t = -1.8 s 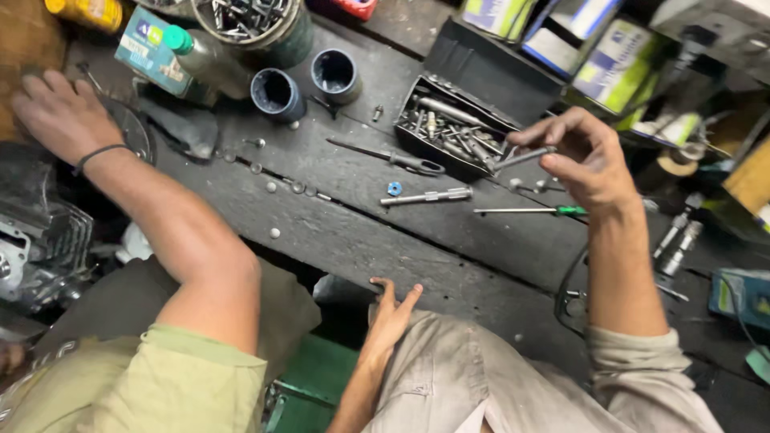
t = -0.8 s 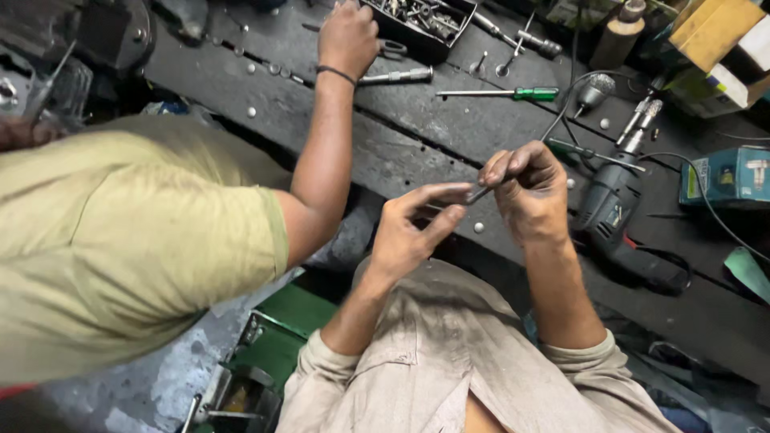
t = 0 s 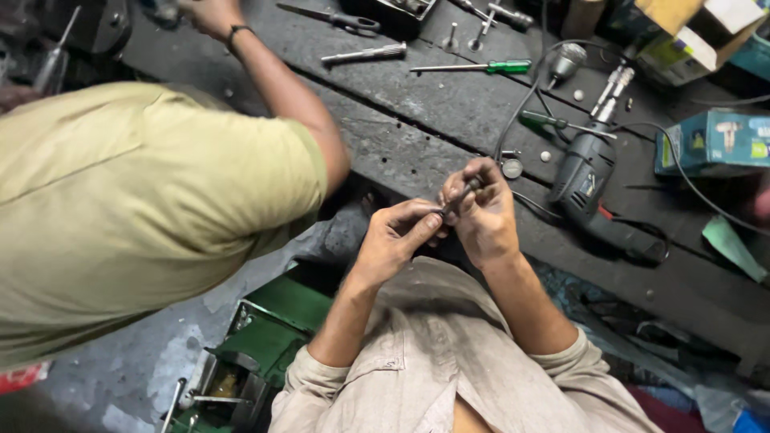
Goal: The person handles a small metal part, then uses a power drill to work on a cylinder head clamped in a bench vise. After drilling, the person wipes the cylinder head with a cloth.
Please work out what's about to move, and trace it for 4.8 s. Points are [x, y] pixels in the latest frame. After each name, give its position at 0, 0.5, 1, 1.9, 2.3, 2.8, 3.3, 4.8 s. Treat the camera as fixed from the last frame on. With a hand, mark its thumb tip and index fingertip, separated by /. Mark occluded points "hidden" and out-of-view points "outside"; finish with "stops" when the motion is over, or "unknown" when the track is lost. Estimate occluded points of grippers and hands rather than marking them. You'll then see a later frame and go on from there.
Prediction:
small cylindrical metal part: [457, 198] [349, 233] [234, 329] hidden hidden hidden hidden outside
left hand: [435, 219]/[445, 215] [351, 247]/[354, 234] [182, 377]/[174, 364] outside outside outside outside outside
right hand: [471, 197]/[470, 172] [328, 246]/[346, 215] [236, 324]/[222, 313] [70, 412]/[76, 412] [73, 421]/[72, 425] [146, 380]/[151, 366] [93, 311]/[93, 302] outside

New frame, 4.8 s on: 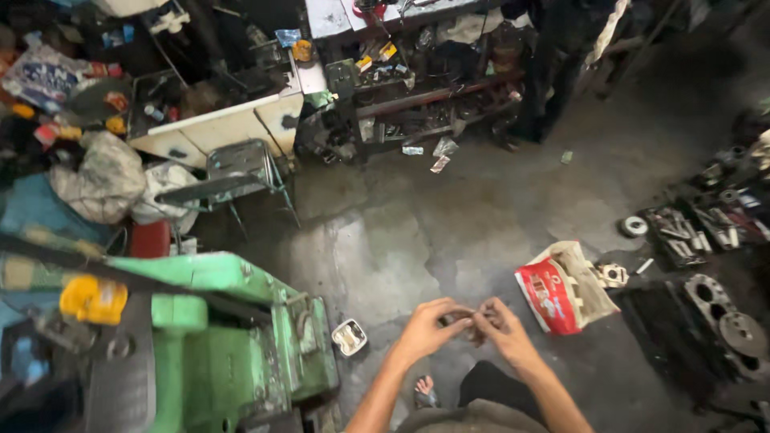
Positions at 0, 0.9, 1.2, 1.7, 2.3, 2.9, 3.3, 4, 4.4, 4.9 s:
small cylindrical metal part: [473, 318] [481, 74] [456, 40] outside hidden hidden hidden hidden hidden hidden
left hand: [470, 323]/[472, 311] [481, 70]/[478, 67] [456, 38]/[454, 36] outside outside outside outside outside outside outside
right hand: [478, 318]/[477, 318] [483, 77]/[481, 86] [460, 46]/[458, 52] outside [396, 15]/[392, 18] [398, 27]/[395, 29] [400, 22]/[397, 24] [400, 26]/[391, 25] [398, 33]/[392, 33] [395, 28]/[387, 28]

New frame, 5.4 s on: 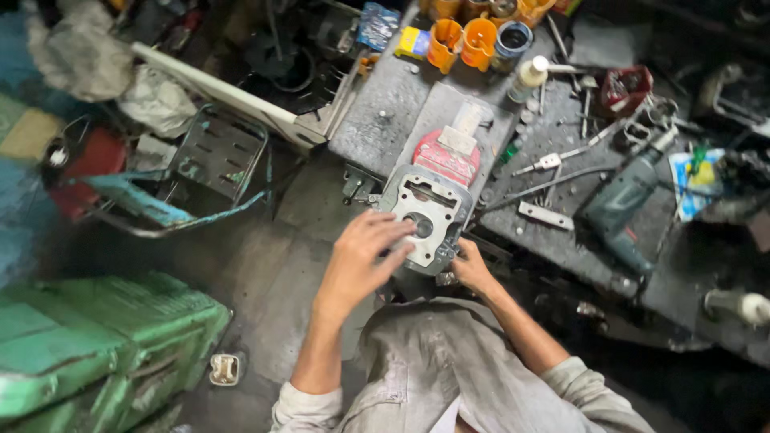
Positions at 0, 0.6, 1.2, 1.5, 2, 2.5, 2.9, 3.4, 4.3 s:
dark teal corded power drill: [618, 202] [618, 202] [618, 202] [618, 202] [618, 202] [618, 202] [618, 202] [625, 196] [598, 219]
left hand: [412, 250]/[412, 226] [422, 235]/[460, 179] [429, 239]/[461, 173] [428, 240]/[458, 176] [428, 238]/[460, 174] [434, 206]/[455, 169] [436, 195]/[444, 169] [406, 262]/[405, 239] [575, 291]/[554, 263]
right hand: [439, 250]/[432, 242] [436, 251]/[430, 241] [431, 257]/[422, 255] [438, 250]/[422, 242] [436, 252]/[423, 245] [438, 254]/[427, 242] [452, 244]/[451, 233] [595, 209]/[653, 207] [591, 259]/[624, 221]

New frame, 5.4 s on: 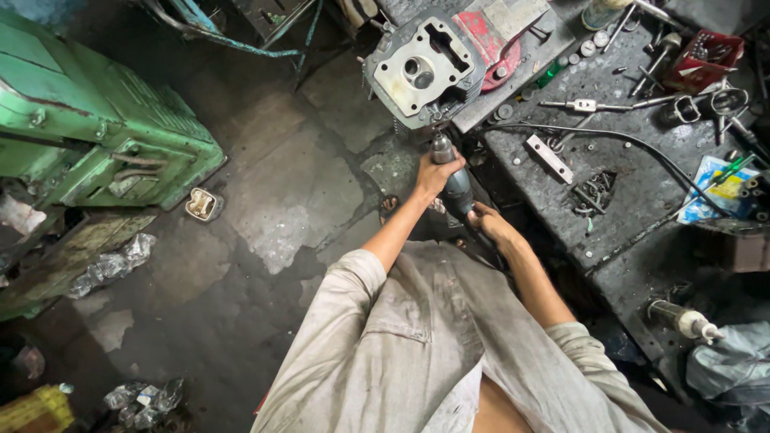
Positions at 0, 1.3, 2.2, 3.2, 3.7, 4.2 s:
dark teal corded power drill: [458, 196] [459, 190] [452, 180] stops
left hand: [461, 161]/[456, 156] [460, 158]/[455, 136] [453, 135]/[451, 134] [454, 125]/[455, 134] stops
right hand: [468, 216]/[469, 205] [468, 210]/[470, 199] [458, 200]/[460, 187] [458, 199]/[462, 183] stops

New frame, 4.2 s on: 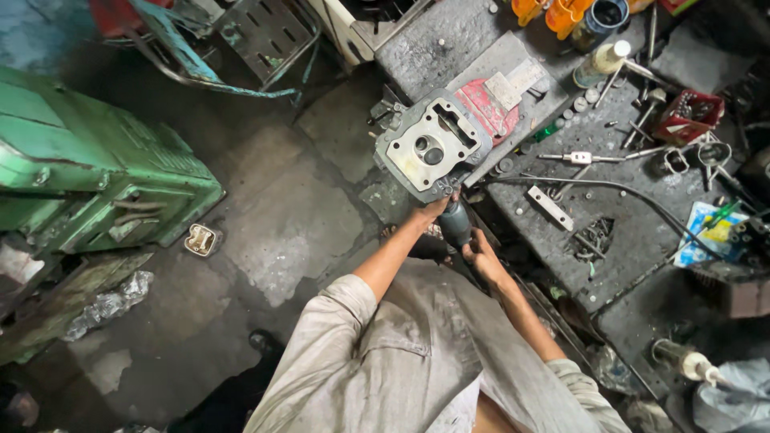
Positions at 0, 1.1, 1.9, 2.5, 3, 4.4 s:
left hand: [460, 182]/[460, 189] [352, 132]/[357, 142] [370, 52]/[387, 66] [327, 51]/[358, 51] [406, 140]/[391, 73] [457, 222]/[450, 204]
right hand: [462, 249]/[466, 229] [453, 244]/[455, 232] [437, 250]/[446, 243] [442, 234]/[452, 224] [457, 243]/[464, 222] [466, 251]/[470, 232]

